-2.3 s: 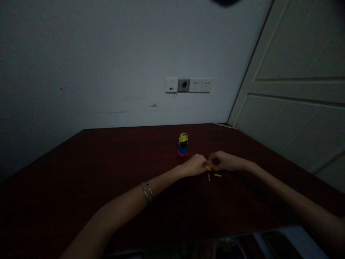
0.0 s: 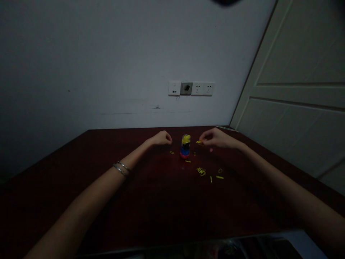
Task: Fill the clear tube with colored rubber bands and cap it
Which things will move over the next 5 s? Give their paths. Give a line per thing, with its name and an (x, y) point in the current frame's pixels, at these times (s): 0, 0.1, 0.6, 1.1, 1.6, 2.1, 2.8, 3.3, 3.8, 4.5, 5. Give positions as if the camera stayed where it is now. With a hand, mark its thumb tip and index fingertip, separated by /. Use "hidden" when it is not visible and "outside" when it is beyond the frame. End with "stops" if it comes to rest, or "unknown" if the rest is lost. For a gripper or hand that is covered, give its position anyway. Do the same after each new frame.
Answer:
bunch of yellow rubber bands: (199, 142) (194, 135) (187, 135) (185, 135) hidden hidden hidden hidden hidden hidden hidden
yellow rubber band: (172, 153) (172, 153) (172, 153) (175, 146) (178, 141) (183, 134) (188, 137) hidden hidden hidden hidden
yellow rubber band: (220, 177) (220, 177) (220, 177) (220, 177) (220, 177) (220, 177) (220, 177) (220, 177) (217, 175) (208, 173) (208, 173)
left hand: (170, 144)/(172, 144) (168, 149)/(170, 149) (171, 155)/(171, 153) (172, 146)/(173, 147) (183, 132)/(184, 134) (182, 135)/(182, 136) (188, 136)/(187, 139) (179, 156)/(178, 157) (186, 160)/(185, 163) (197, 168)/(198, 169) (194, 167)/(196, 168)
right hand: (202, 145)/(201, 145) (196, 138)/(195, 138) (188, 136)/(186, 137) (184, 134)/(186, 140) (184, 132)/(187, 142) (185, 129)/(189, 139) (204, 140)/(203, 142) (218, 170)/(215, 166) (222, 176)/(214, 173) (203, 157)/(200, 155) (193, 150)/(192, 154)

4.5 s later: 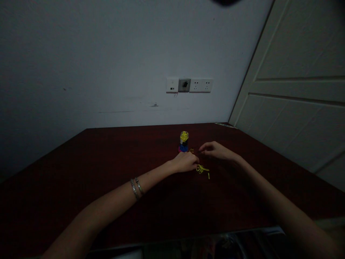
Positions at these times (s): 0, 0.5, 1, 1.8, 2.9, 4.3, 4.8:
left hand: (197, 165)/(197, 166) (193, 165)/(195, 165) (194, 164)/(196, 160) (195, 160)/(194, 160) (195, 162)/(196, 163) (194, 159)/(197, 161) (193, 159)/(196, 161)
right hand: (202, 154)/(199, 152) (192, 148)/(191, 152) unknown

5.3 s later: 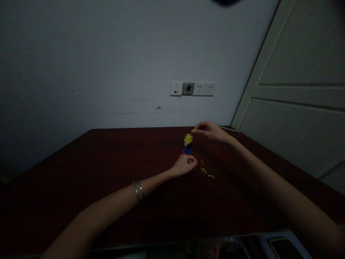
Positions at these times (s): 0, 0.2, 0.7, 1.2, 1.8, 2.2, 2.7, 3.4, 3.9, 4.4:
bunch of yellow rubber bands: (204, 170) (204, 170) (204, 170) (204, 170) (204, 170) (204, 170) (205, 172) (200, 169) (198, 171) (196, 170)
left hand: (196, 162)/(198, 165) (195, 163)/(198, 165) (195, 163)/(198, 166) (195, 163)/(197, 166) (195, 163)/(197, 165) (198, 166)/(202, 161) (202, 165)/(202, 164) (199, 165)/(197, 168) (188, 161)/(183, 167) (169, 142)/(169, 150)
right hand: (194, 132)/(194, 133) (190, 134)/(189, 136) (184, 129)/(188, 139) (180, 131)/(187, 146) (190, 120)/(189, 134) (212, 162)/(207, 158) (213, 175)/(207, 173) (204, 168)/(202, 163) (201, 171)/(198, 171) (201, 171)/(197, 174)

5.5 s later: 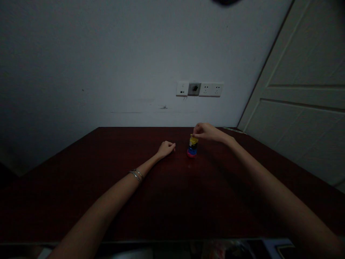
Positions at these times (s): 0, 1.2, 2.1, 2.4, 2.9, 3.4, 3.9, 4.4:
clear tube of colored rubber bands: (193, 146) (193, 146) (193, 146) (193, 145) (188, 143) (180, 147) (177, 150) (181, 148)
pink cap with loop: hidden hidden hidden hidden (191, 128) (183, 135) stops
left hand: (175, 144)/(174, 152) (176, 144)/(175, 151) (173, 142)/(175, 140) (194, 149)/(194, 139) (191, 145)/(189, 139) (178, 149)/(184, 144) (175, 150)/(181, 146) (180, 149)/(184, 141)
right hand: (193, 135)/(194, 138) (192, 135)/(193, 136) (192, 146)/(190, 143) (192, 142)/(191, 135) (192, 130)/(187, 121) (186, 138)/(178, 131) (183, 139)/(174, 129) (179, 139)/(176, 127)

